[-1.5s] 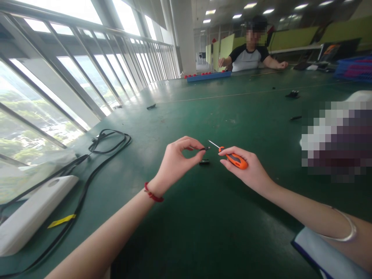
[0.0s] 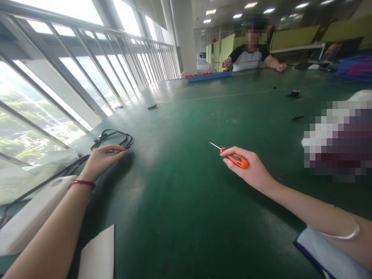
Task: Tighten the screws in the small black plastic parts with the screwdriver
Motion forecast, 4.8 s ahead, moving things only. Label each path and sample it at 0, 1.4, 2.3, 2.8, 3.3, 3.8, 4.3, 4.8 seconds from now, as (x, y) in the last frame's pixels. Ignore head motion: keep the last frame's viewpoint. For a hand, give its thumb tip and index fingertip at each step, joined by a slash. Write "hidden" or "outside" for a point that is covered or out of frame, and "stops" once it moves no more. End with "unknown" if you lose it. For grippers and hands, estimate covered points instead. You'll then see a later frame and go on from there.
orange and black screwdriver: (235, 159) (234, 160) (235, 160) (235, 160) (239, 155) (250, 155) (247, 158) (247, 158)
small black plastic part: (127, 149) (128, 151) (128, 151) (128, 151) (195, 143) (204, 152) stops
left hand: (128, 154)/(125, 153) (127, 151)/(124, 151) (128, 151)/(123, 152) (128, 153)/(126, 150) (195, 147)/(194, 145) (204, 155)/(205, 156) stops
right hand: (225, 162)/(221, 159) (224, 162)/(221, 161) (224, 163)/(221, 161) (224, 162)/(221, 161) (228, 157)/(231, 151) (236, 155)/(238, 155) (234, 159)/(235, 159) (234, 159)/(235, 158)

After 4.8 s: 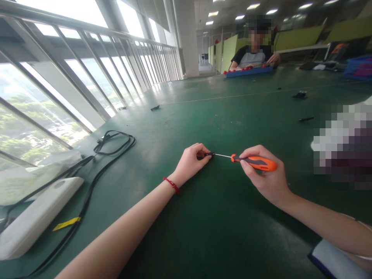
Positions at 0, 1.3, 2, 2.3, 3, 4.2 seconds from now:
orange and black screwdriver: (255, 162) (255, 160) (257, 168) (257, 169) (257, 170) (257, 166)
right hand: (240, 162)/(242, 162) (243, 162)/(247, 152) (241, 162)/(243, 159) (241, 164)/(251, 135) (244, 161)/(251, 130) (239, 163)/(242, 155)

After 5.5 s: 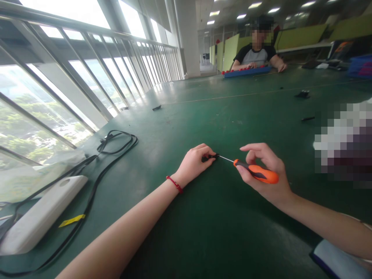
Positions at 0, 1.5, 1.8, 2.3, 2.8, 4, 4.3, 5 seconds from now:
orange and black screwdriver: (257, 172) (260, 169) (260, 170) (260, 169) (259, 160) (259, 166) (260, 169) (260, 168)

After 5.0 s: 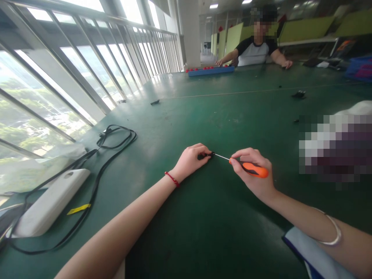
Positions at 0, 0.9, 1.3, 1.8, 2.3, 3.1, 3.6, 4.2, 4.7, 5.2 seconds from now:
orange and black screwdriver: (249, 167) (248, 164) (249, 169) (247, 159) (254, 158) (240, 108) (234, 117) (232, 120) (230, 119) (228, 117)
right hand: (232, 161)/(235, 158) (233, 165)/(241, 149) (233, 165)/(235, 153) (236, 163)/(242, 147) (242, 155)/(241, 156) (231, 102)/(237, 113) (228, 112)/(231, 120) (226, 115)/(229, 122) (225, 116)/(228, 115) (225, 114)/(222, 114)

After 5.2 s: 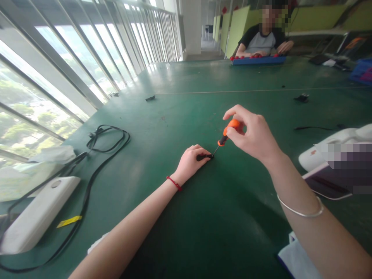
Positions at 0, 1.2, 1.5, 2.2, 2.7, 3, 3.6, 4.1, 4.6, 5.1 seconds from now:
orange and black screwdriver: (229, 131) (227, 136) (228, 136) (229, 137) (228, 135) (229, 135) (227, 137) (226, 139) (243, 132) (223, 156)
right hand: (226, 128)/(224, 126) (220, 131)/(222, 133) (221, 129)/(225, 134) (223, 127)/(226, 132) (225, 133)/(225, 128) (224, 134)/(224, 129) (220, 137)/(222, 132) (216, 140)/(220, 143) (226, 135)/(225, 138) (218, 160)/(216, 156)

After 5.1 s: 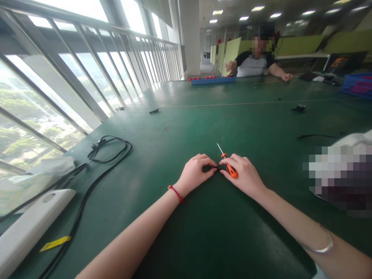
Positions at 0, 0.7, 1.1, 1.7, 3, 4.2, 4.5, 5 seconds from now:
orange and black screwdriver: (228, 165) (227, 168) (230, 167) (248, 167) (243, 176) (246, 188) (245, 185) (245, 184)
left hand: (215, 169)/(217, 169) (216, 171)/(217, 171) (216, 170)/(216, 166) (211, 167)/(213, 166) stops
right hand: (223, 170)/(220, 165) (224, 172)/(220, 169) (225, 169)/(222, 165) (237, 167)/(239, 164) (232, 178)/(238, 167) (235, 179)/(233, 183) (233, 177)/(232, 182) (230, 176)/(232, 176)

